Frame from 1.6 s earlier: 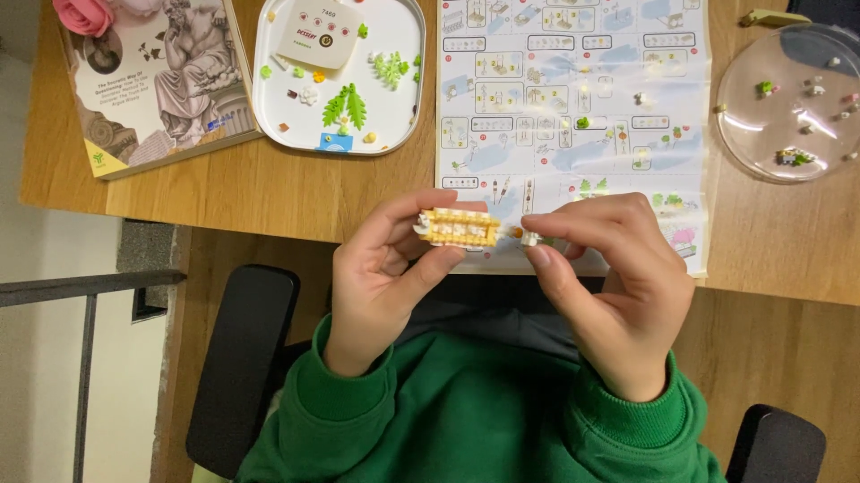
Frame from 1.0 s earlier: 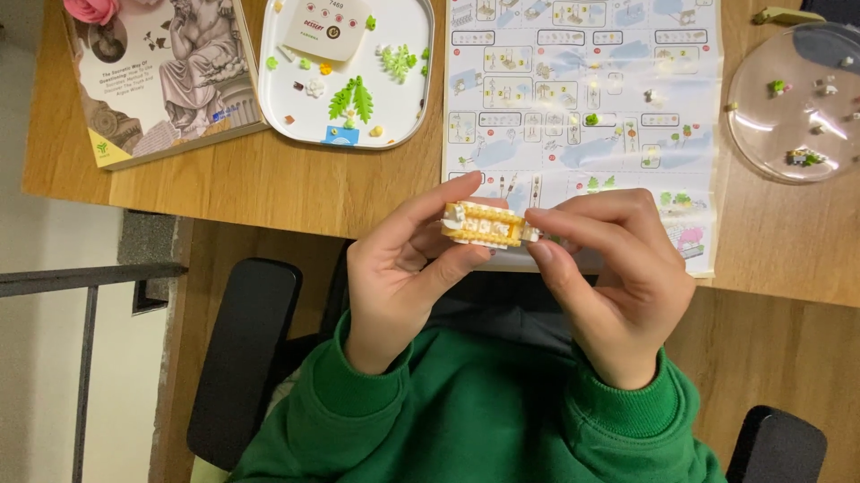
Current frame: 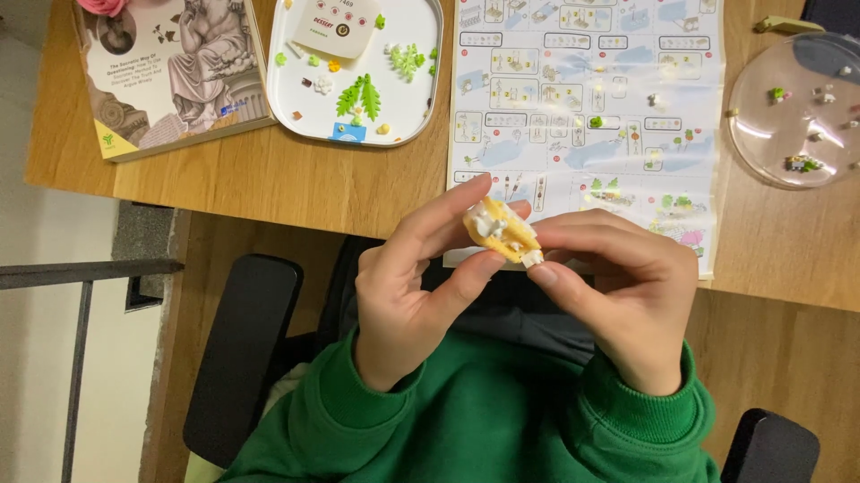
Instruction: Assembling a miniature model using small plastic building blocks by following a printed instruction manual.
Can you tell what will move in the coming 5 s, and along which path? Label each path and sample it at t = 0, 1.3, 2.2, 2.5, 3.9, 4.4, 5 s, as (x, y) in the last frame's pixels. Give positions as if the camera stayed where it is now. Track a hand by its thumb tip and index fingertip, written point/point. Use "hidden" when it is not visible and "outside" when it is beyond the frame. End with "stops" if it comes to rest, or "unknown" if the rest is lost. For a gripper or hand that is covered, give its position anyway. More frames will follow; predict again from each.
yellow and white block model: (501, 232) (497, 232) (502, 243) (507, 244) (489, 180) (389, 181) (385, 184)
white block piece with orange tip: (532, 258) (556, 243) (558, 257) (560, 259) hidden hidden hidden
left hand: (500, 256)/(484, 184) (495, 254)/(467, 211) (501, 261)/(459, 223) (512, 270)/(460, 230) (530, 194)/(499, 158) (434, 181)/(380, 169) (434, 180)/(389, 164)
right hand: (532, 266)/(531, 237) (523, 274)/(571, 227) (532, 272)/(557, 229) (538, 266)/(562, 231) (624, 132)/(626, 99) (588, 122)/(597, 122) (603, 133)/(601, 118)

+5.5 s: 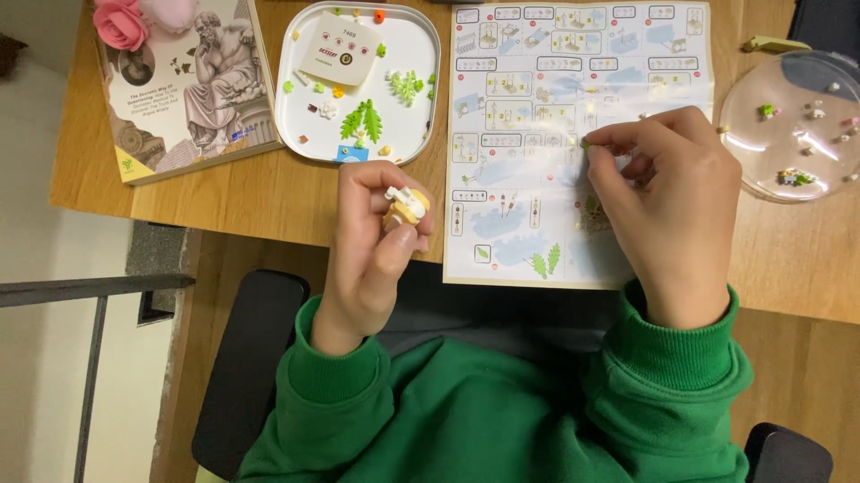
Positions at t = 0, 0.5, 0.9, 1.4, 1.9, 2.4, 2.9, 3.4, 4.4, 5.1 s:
yellow and white block model: (407, 207) (435, 219) (494, 238) (510, 245) (526, 260) (543, 266) (556, 277) (556, 281) (548, 295) (513, 284)
small green block piece: (583, 142) (554, 192) (522, 247) (535, 254) (547, 263) (569, 272) (580, 279) (575, 284) (560, 300) hidden
left hand: (412, 228)/(408, 194) (424, 233)/(448, 201) (480, 255)/(521, 214) (502, 264)/(521, 216) (510, 275)/(533, 222) (545, 280)/(532, 244) (560, 287)/(550, 248) (556, 280)/(547, 253) (547, 293)/(540, 272) (524, 307)/(519, 273)
right hand: (607, 153)/(594, 141) (598, 150)/(599, 150) (532, 244)/(534, 237) (541, 259)/(545, 250) (560, 262)/(549, 226) (578, 270)/(556, 212) (590, 276)/(572, 218) (590, 285)/(574, 236) (576, 297)/(569, 257) (542, 290)/(553, 267)

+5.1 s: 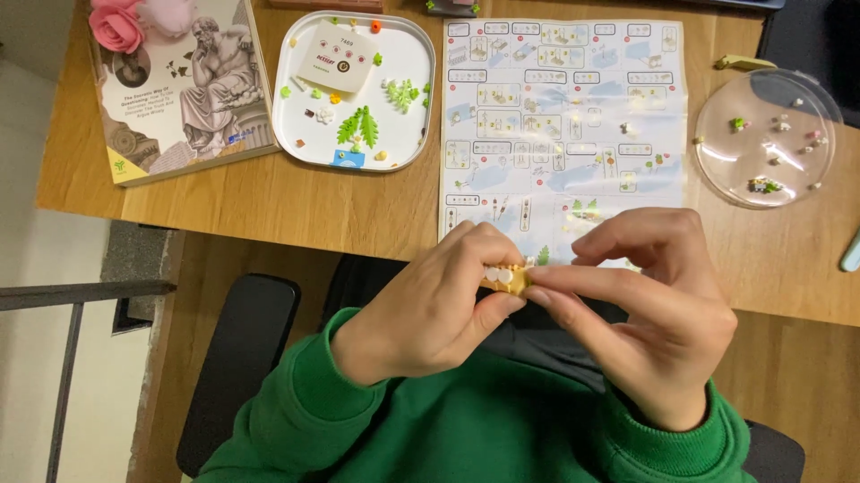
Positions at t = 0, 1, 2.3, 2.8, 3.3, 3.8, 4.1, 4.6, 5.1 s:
yellow and white block model: (507, 278) (496, 261) (384, 229) (416, 237) (440, 261) (455, 262) (459, 270) (466, 271) (482, 281)
small green block piece: hidden (520, 261) (374, 230) (407, 238) (433, 268) (461, 269) (467, 276) (480, 279) (495, 288)
small white block piece: (625, 129) (625, 129) (609, 153) (489, 267) (466, 276) (474, 262) (478, 270) (488, 276) hidden
left hand: (518, 299)/(513, 267) (509, 283)/(501, 248) (380, 238)/(386, 216) (411, 249)/(433, 210) (431, 275)/(451, 238) (453, 277)/(469, 238) (460, 284)/(472, 241) (470, 288)/(482, 244) (486, 297)/(492, 257)
right hand: (534, 283)/(545, 260) (592, 242)/(599, 215) (626, 147)/(618, 149) (501, 265)/(500, 265) (477, 281)/(479, 271) (480, 272)/(486, 260) (486, 275)/(489, 266) (494, 280)/(499, 275) (510, 288)/(504, 230)

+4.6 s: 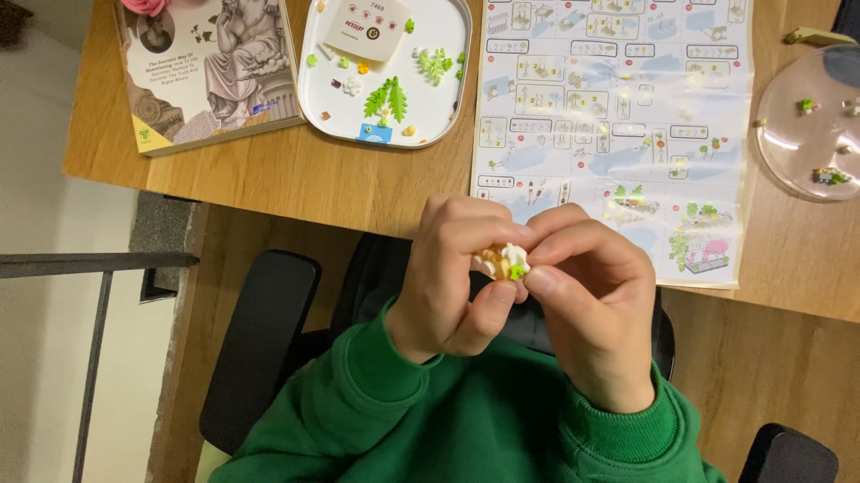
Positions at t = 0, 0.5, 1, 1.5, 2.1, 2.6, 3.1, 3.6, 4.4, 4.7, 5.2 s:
yellow and white block model: (501, 262) (518, 273) (525, 279) (495, 231) (520, 247) (525, 242) (526, 241) (523, 241) (529, 243) (526, 242) (535, 247)
small green block piece: (516, 271) (531, 281) (538, 288) (480, 217) (511, 220) (517, 215) (519, 213) (514, 214) (520, 216) (517, 211) (513, 204)
left hand: (506, 280)/(519, 234) (521, 291)/(529, 247) (525, 294)/(542, 254) (472, 224)/(516, 230) (504, 217)/(535, 257) (504, 216)/(551, 228) (506, 214)/(553, 233) (508, 217)/(542, 229) (516, 217)/(540, 250) (513, 216)/(540, 244) (522, 219)/(550, 251)
right hand: (531, 272)/(537, 267) (549, 282)/(544, 219) (555, 288)/(559, 235) (544, 255)/(557, 202) (509, 276)/(526, 214) (514, 264)/(548, 218) (516, 257)/(549, 220) (509, 257)/(538, 218) (511, 265)/(538, 207) (513, 251)/(530, 216) (525, 251)/(551, 233)

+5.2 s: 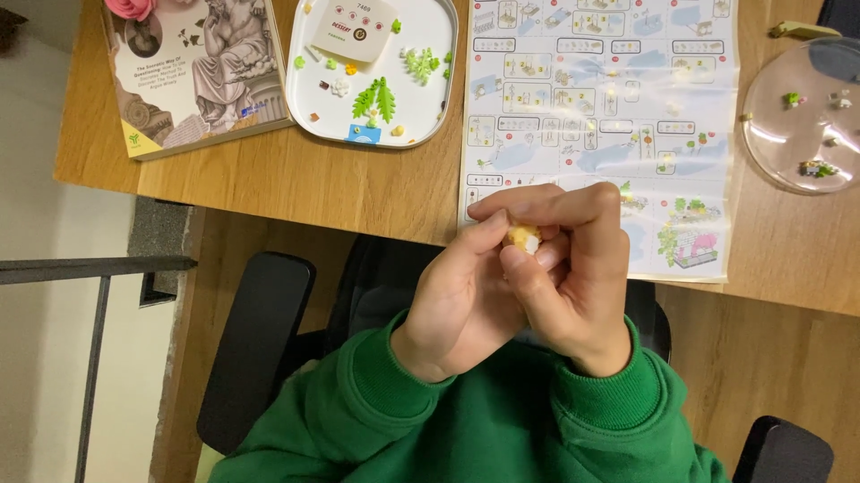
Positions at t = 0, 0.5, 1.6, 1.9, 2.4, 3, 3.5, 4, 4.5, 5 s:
yellow and white block model: (521, 239) (510, 229) (542, 213) (560, 213) (559, 210) (554, 207) (553, 210) (555, 209) (573, 212) (571, 225)
white block piece with orange tip: hidden hidden (589, 236) (595, 228) (604, 216) hidden hidden hidden (619, 213) (622, 226)
small green block piece: (499, 196) (495, 190) hidden hidden (527, 204) hidden hidden hidden hidden hidden
left hand: (508, 212)/(537, 243) (486, 195)/(536, 210) (488, 207)/(518, 173) (523, 229)/(534, 176) (551, 222)/(552, 174) (555, 213)/(549, 192) (555, 218)/(551, 194) (554, 217)/(554, 186) (556, 226)/(551, 199) (552, 229)/(557, 205)
right hand: (510, 242)/(536, 224) (568, 240)/(566, 158) (567, 236)/(585, 201) (590, 234)/(601, 203) (579, 214)/(590, 170) (558, 222)/(573, 193) (567, 221)/(567, 199) (565, 229)/(584, 186) (576, 251)/(644, 170) (573, 239)/(604, 191)

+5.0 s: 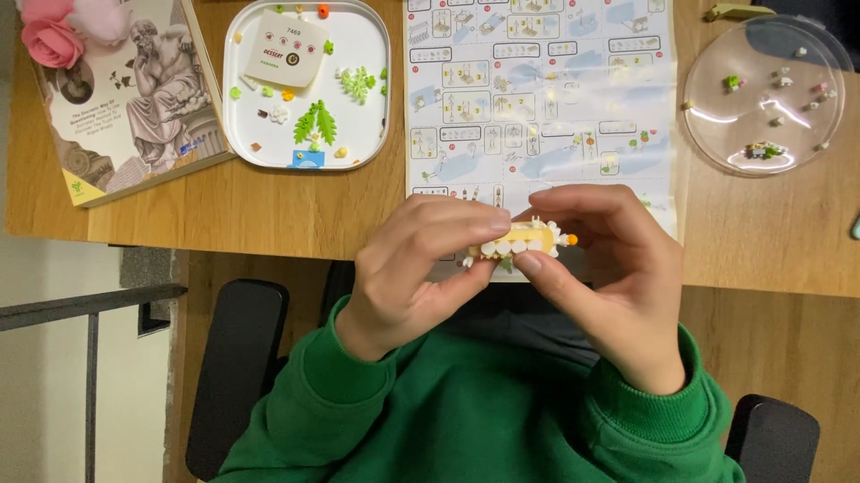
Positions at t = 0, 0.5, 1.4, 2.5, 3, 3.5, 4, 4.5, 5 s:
yellow and white block model: (515, 241) (515, 231) (509, 218) (501, 231) (501, 239) (508, 252) (505, 260) (508, 269) (512, 269)
white block piece with orange tip: (564, 239) (573, 223) hidden hidden (554, 240) (567, 260) (560, 281) (567, 289) (571, 287)
small green block piece: hidden (472, 238) hidden hidden (452, 235) (461, 241) (455, 242) (460, 249) (465, 249)
left hand: (496, 247)/(492, 227) (507, 269)/(494, 189) (500, 236)/(498, 194) (493, 243)/(496, 211) (486, 260)/(458, 185) (483, 278)/(453, 193) (482, 271)/(486, 218) (480, 288)/(487, 233) (484, 285)/(469, 244)
right hand: (521, 255)/(547, 202) (536, 229)/(531, 195) (512, 235)/(510, 198) (512, 244)/(510, 218) (497, 265)/(505, 202) (501, 277)/(514, 223) (496, 270)/(509, 241) (495, 287)/(515, 240) (484, 275)/(498, 235)

